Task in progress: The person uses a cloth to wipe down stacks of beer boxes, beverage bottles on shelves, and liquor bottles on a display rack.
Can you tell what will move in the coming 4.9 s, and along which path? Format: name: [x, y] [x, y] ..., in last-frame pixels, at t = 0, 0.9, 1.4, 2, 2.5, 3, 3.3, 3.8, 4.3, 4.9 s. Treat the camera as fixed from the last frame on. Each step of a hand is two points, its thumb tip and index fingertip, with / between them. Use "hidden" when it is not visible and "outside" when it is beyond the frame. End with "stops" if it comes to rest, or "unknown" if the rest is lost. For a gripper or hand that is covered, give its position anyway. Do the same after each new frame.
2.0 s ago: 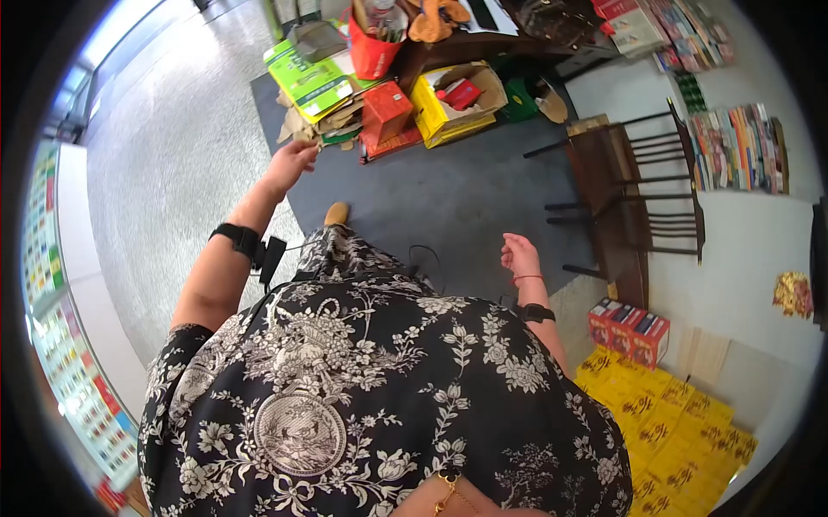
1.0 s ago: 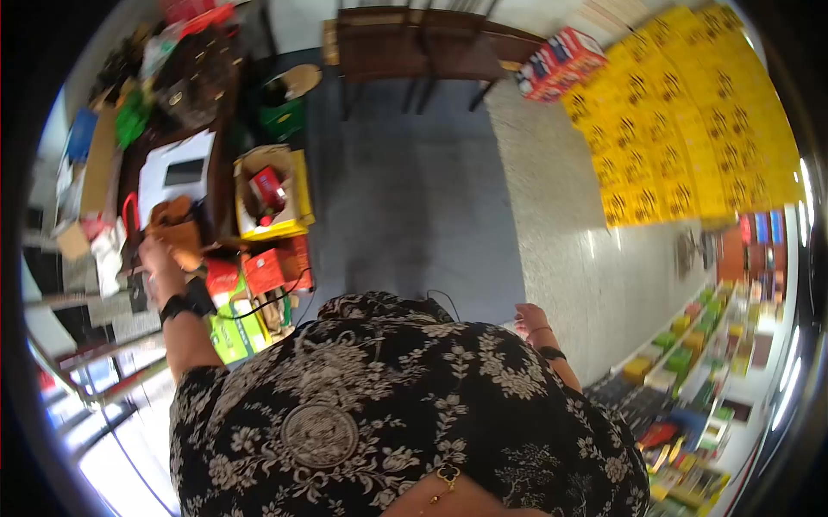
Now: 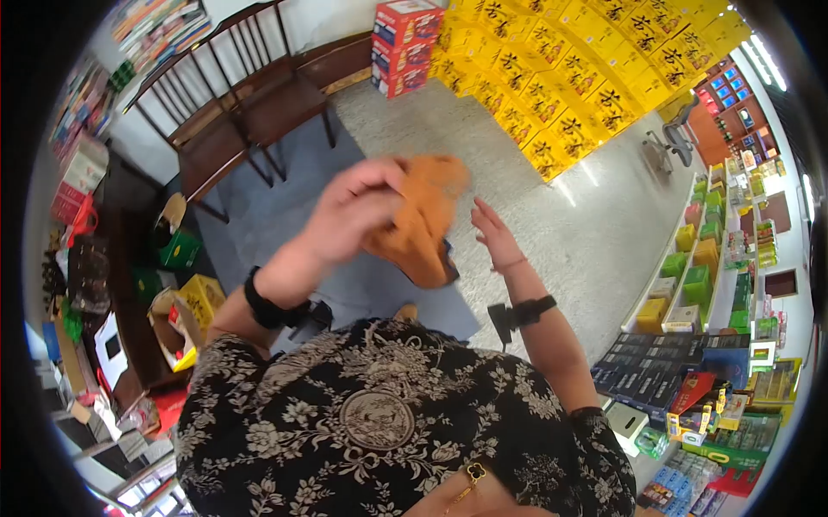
orange cleaning cloth: [420, 217] [609, 131] [521, 38] [493, 4] outside outside outside outside outside outside
left hand: [395, 198]/[402, 189] [623, 100]/[622, 98] [524, 31]/[520, 30] [492, 4]/outside [419, 3]/[411, 4] [389, 7]/[384, 4] stops
right hand: [472, 218]/[473, 204] [597, 129]/[583, 125] [523, 33]/[507, 30] [494, 5]/[484, 8] outside [400, 4]/[399, 0] [404, 8]/[401, 6] outside outside outside

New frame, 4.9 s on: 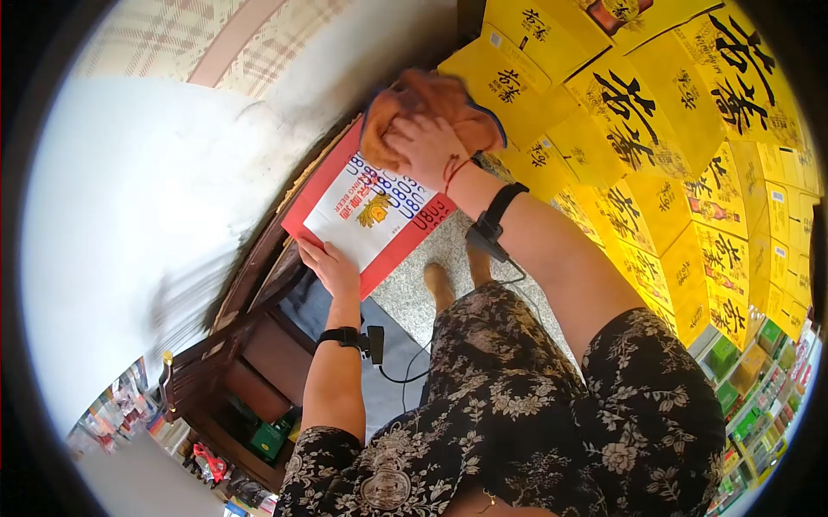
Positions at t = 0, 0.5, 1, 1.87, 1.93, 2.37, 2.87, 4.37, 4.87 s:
orange cleaning cloth: [430, 116] [394, 202] [503, 86] [499, 80] [499, 80] [586, 132] [609, 159] [610, 58] outside
left hand: [328, 242]/[298, 237] [330, 244]/[300, 238] [326, 247]/[298, 238] [410, 163]/[400, 131] [411, 163]/[401, 132] [411, 164]/[399, 135] [411, 164]/[401, 135] [536, 86]/[519, 45] outside
right hand: [399, 167]/[392, 149] [383, 253]/[368, 244] [498, 87]/[498, 71] [483, 104]/[479, 84] [483, 103]/[478, 83] [573, 143]/[575, 127] [598, 170]/[601, 153] [604, 73]/[605, 48] outside

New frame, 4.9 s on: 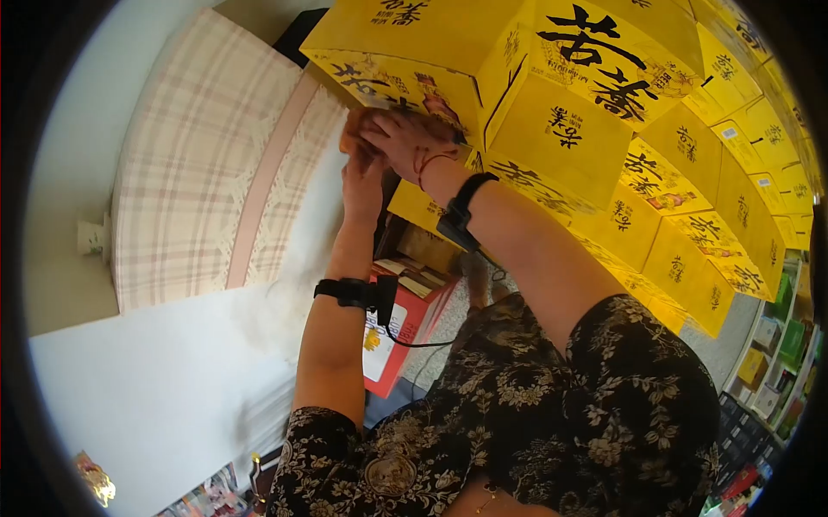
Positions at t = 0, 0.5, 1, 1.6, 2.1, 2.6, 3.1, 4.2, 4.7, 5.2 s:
orange cleaning cloth: [388, 133] [515, 191] [544, 119] [560, 127] [619, 154] [431, 2] outside outside outside outside
left hand: [386, 164]/[370, 148] [406, 200]/[399, 175] [412, 53]/[395, 21] [428, 34]/[429, 19] [425, 36]/[419, 19] [434, 2]/outside [393, 7]/outside [533, 10]/outside outside outside
right hand: [387, 154]/[373, 133] [523, 205]/[520, 181] [516, 128]/[527, 99] [537, 145]/[533, 120] [620, 148]/[617, 112] [490, 16]/outside [631, 16]/[636, 1] [633, 17]/[636, 2] [678, 44]/[673, 25] [690, 44]/[691, 28]

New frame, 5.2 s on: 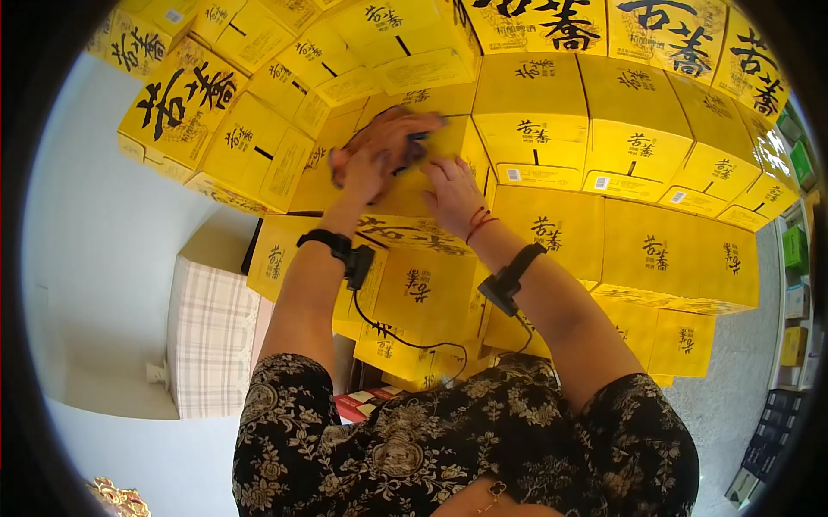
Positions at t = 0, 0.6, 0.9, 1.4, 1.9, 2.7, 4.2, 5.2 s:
orange cleaning cloth: [386, 142] [445, 116] [424, 130] [376, 173] [420, 160] [413, 303] [491, 307] [583, 326]
left hand: [383, 157]/[377, 148] [443, 127]/[430, 115] [370, 180]/[352, 159] [309, 266]/[295, 251] [309, 260]/[294, 249] [311, 257]/[294, 245] [299, 250]/[290, 240] [468, 309]/[459, 290]
right hand: [427, 191]/[426, 168] [427, 193]/[423, 182] [434, 159]/[429, 138] [394, 187]/[384, 163] [432, 156]/[446, 128] [420, 329]/[414, 314] [489, 321]/[489, 309] [569, 342]/[581, 326]

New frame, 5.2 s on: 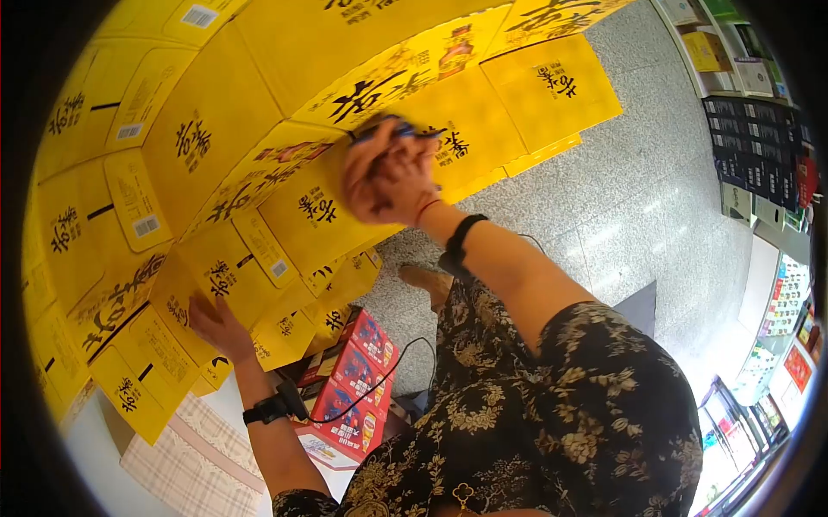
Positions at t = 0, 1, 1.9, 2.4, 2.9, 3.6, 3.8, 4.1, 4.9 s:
orange cleaning cloth: [386, 168] [407, 193] [480, 196] [418, 230] [553, 164] [437, 220] [546, 163] [628, 131] [165, 151]
right hand: [383, 205]/[384, 171] [442, 212]/[426, 199] [459, 187]/[469, 173] [431, 215]/[421, 205] [532, 156]/[535, 147] [457, 204]/[449, 194] [540, 158]/[539, 151] [631, 129]/[634, 114] [184, 180]/[179, 157]

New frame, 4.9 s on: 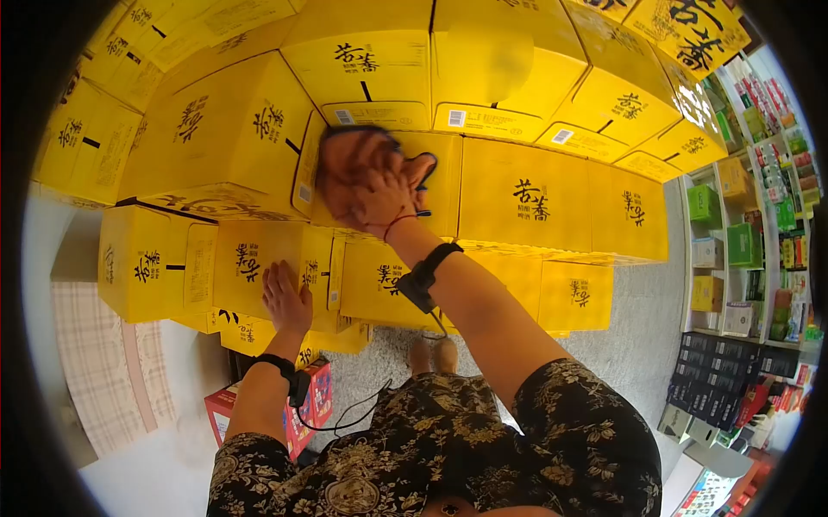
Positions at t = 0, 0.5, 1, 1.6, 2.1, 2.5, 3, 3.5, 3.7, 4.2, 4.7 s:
orange cleaning cloth: [367, 171] [633, 214] [365, 184] [653, 213] [447, 160] outside outside outside outside [707, 109] [518, 10]
right hand: [366, 202]/[371, 183] [604, 209]/[618, 196] [373, 211]/[377, 190] [641, 206]/[648, 195] [436, 189]/[436, 172] outside outside outside [412, 9]/outside [713, 120]/[714, 114] [527, 29]/[527, 21]

